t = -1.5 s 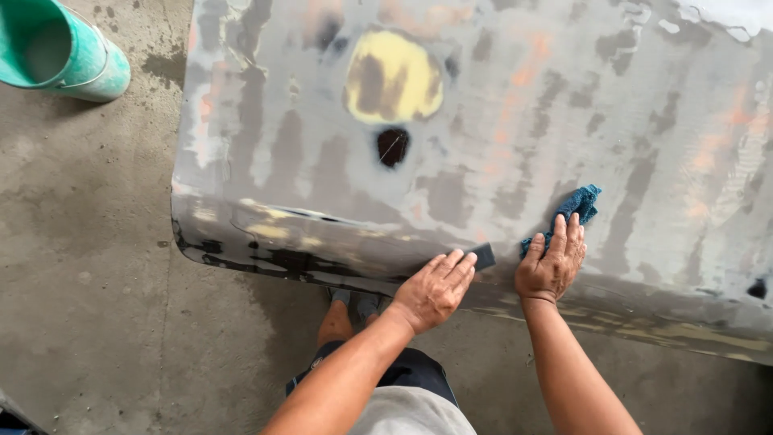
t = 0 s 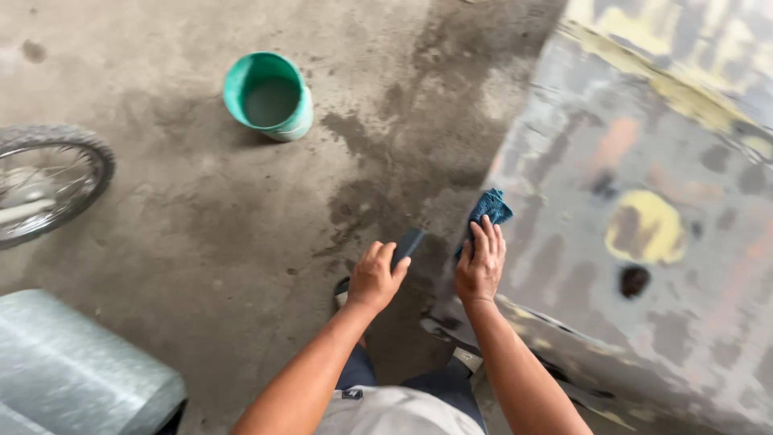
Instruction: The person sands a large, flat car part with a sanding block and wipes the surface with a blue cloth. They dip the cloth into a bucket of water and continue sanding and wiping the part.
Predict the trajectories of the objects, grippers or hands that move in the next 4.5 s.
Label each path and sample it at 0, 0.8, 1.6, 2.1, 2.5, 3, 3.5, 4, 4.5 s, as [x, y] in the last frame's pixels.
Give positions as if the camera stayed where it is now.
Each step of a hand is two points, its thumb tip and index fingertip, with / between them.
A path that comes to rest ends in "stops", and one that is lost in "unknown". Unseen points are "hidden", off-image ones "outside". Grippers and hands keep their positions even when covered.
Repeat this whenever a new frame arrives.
dark sanding block: [405, 250] [302, 141] [269, 124] [263, 114] [258, 114] [259, 108] [266, 105] [276, 108] [350, 77]
blue cloth: [487, 215] [330, 94] [282, 84] [276, 102] [274, 88] [262, 93] [286, 95] [272, 84] [365, 58]
left hand: [406, 259]/[393, 245] [298, 140]/[308, 147] [262, 124]/[272, 128] [259, 110]/[263, 111] [258, 113]/[258, 117] [260, 108]/[260, 109] [268, 105]/[264, 107] [271, 112]/[274, 112] [351, 74]/[352, 74]
right hand: [469, 241]/[474, 224] [341, 95]/[346, 87] [291, 118]/[295, 113] [289, 118]/[288, 114] [281, 94]/[281, 87] [276, 95]/[287, 107] [287, 104]/[289, 102] [289, 96]/[291, 104] [364, 60]/[365, 63]

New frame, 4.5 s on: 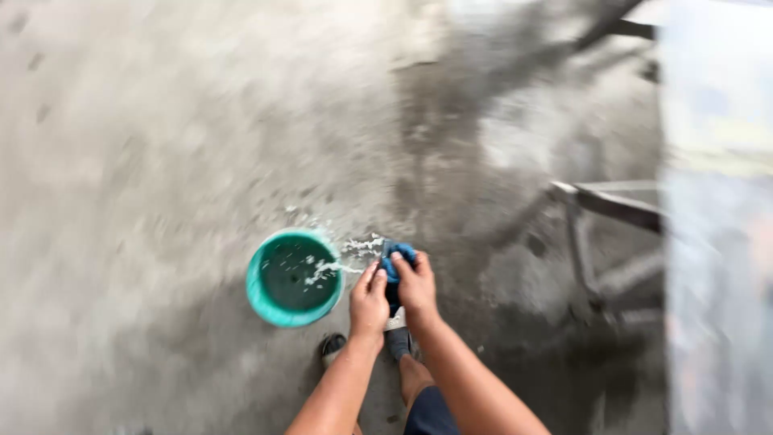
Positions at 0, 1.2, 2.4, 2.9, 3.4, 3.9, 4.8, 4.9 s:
dark sanding block: [379, 271] [551, 114] [592, 193] [572, 261] [569, 272] [574, 238] [561, 273] [596, 200]
blue cloth: [397, 257] [601, 129] [617, 400] [631, 376] stops
left hand: [381, 273]/[380, 261] [546, 125]/[546, 108] [566, 202]/[595, 194] [540, 251]/[578, 258] [549, 259]/[577, 261] [547, 239]/[578, 247] [544, 263]/[572, 273] [583, 199]/[608, 198]
right hand: [394, 253]/[395, 252] [549, 136]/[575, 110] [580, 371]/[611, 386] [592, 348]/[624, 358] stops

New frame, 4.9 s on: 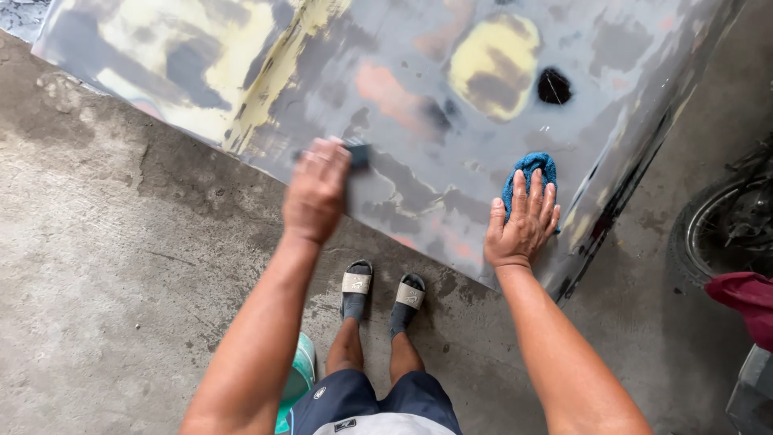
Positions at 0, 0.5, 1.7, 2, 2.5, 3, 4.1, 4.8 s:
dark sanding block: [338, 157] [343, 163] [322, 131] [322, 88] [312, 65] [414, 88] [351, 142] [267, 144]
blue cloth: [530, 181] [529, 177] [479, 102] [472, 101] stops
left hand: [334, 169]/[339, 145] [329, 173]/[336, 159] [322, 147]/[321, 125] [322, 111]/[324, 81] [328, 94]/[329, 62] [399, 110]/[408, 82] [328, 153]/[345, 132] [268, 161]/[260, 140]
right hand: [497, 201]/[520, 171] [496, 200]/[518, 169] [439, 136]/[464, 95] [438, 132]/[458, 95] [441, 132]/[459, 96] [443, 126]/[461, 93] stops

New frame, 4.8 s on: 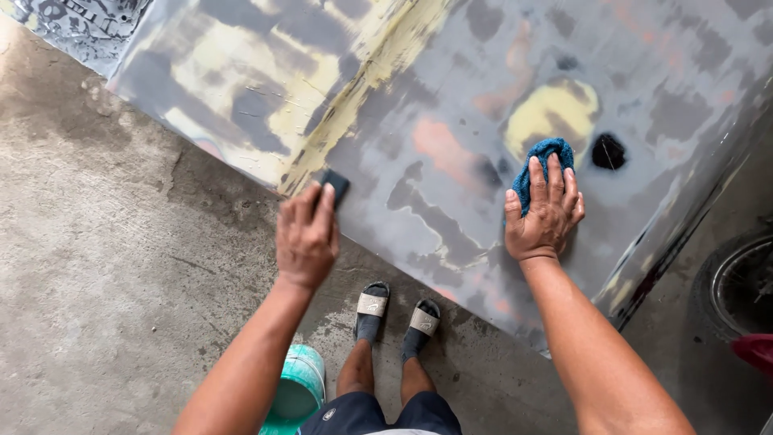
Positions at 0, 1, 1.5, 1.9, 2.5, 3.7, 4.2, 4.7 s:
dark sanding block: [329, 193] [350, 227] [509, 330] [516, 320] [543, 348] [501, 320] [512, 361] [388, 263]
blue cloth: [542, 169] [484, 244] [597, 310] [602, 313] [604, 312] [605, 311] [600, 310] [558, 288]
left hand: [328, 210]/[322, 190] [356, 243]/[350, 219] [493, 351]/[515, 327] [498, 334]/[514, 310] [516, 354]/[539, 331] [473, 332]/[499, 315] [487, 371]/[511, 349] [385, 275]/[384, 256]
right hand: [509, 191]/[533, 158] [453, 281]/[465, 243] [567, 317]/[594, 298] [573, 320]/[597, 299] [575, 323]/[597, 300] [576, 322]/[599, 298] [572, 319]/[597, 298] [516, 286]/[556, 273]

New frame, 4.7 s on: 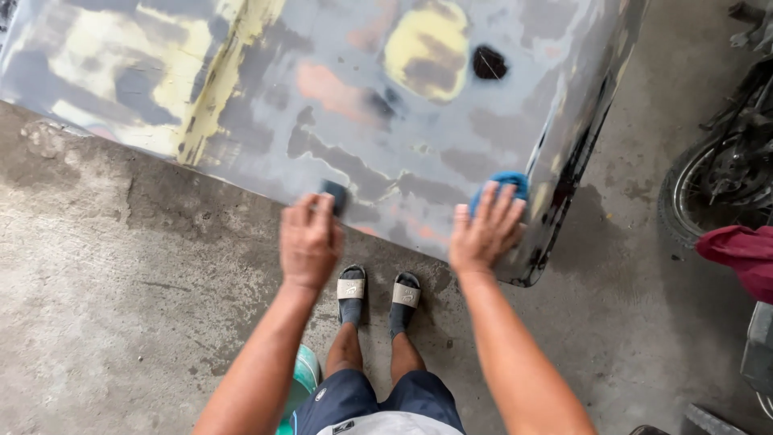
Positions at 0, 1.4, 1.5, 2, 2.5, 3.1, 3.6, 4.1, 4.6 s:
dark sanding block: [330, 203] [398, 160] [405, 143] [449, 115] [460, 71] [379, 87] [376, 184] [418, 227] [470, 212]
blue cloth: [501, 196] [464, 69] [558, 46] [531, 65] [536, 64] [537, 70] [440, 211] [460, 233] [512, 188]
left hand: [329, 216]/[323, 197] [382, 179]/[388, 148] [385, 166]/[400, 135] [430, 135]/[449, 112] [442, 87]/[451, 67] [375, 112]/[381, 85] [369, 209]/[376, 179] [412, 246]/[418, 221] [476, 234]/[470, 207]
right hand: [464, 205]/[496, 182] [456, 115]/[447, 82] [511, 81]/[521, 46] [505, 92]/[518, 63] [509, 94]/[520, 67] [510, 97]/[522, 69] [425, 246]/[425, 213] [453, 267]/[443, 236] [520, 231]/[502, 204]

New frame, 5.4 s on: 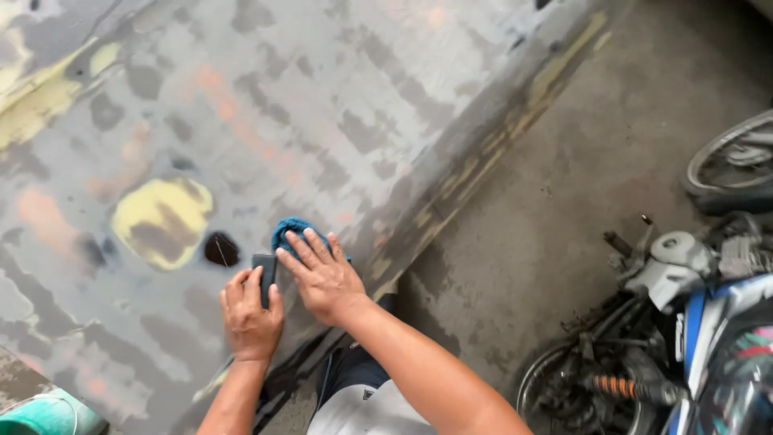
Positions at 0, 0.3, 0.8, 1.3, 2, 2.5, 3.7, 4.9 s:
dark sanding block: [263, 278] [283, 244] [372, 129] [451, 84] [260, 88] [260, 51] [256, 220] [289, 196]
blue cloth: [297, 242] [339, 163] outside outside outside outside [412, 146] outside
left hand: [272, 298]/[257, 278] [294, 254]/[278, 235] [387, 140]/[368, 122] [461, 102]/[447, 82] [280, 85]/[258, 83] [276, 59]/[252, 49] [259, 219]/[245, 221] [289, 195]/[273, 196]
right hand: [298, 292]/[279, 261] [335, 203]/[323, 170] [532, 16]/outside [471, 26]/outside outside outside [416, 135]/[405, 136] outside

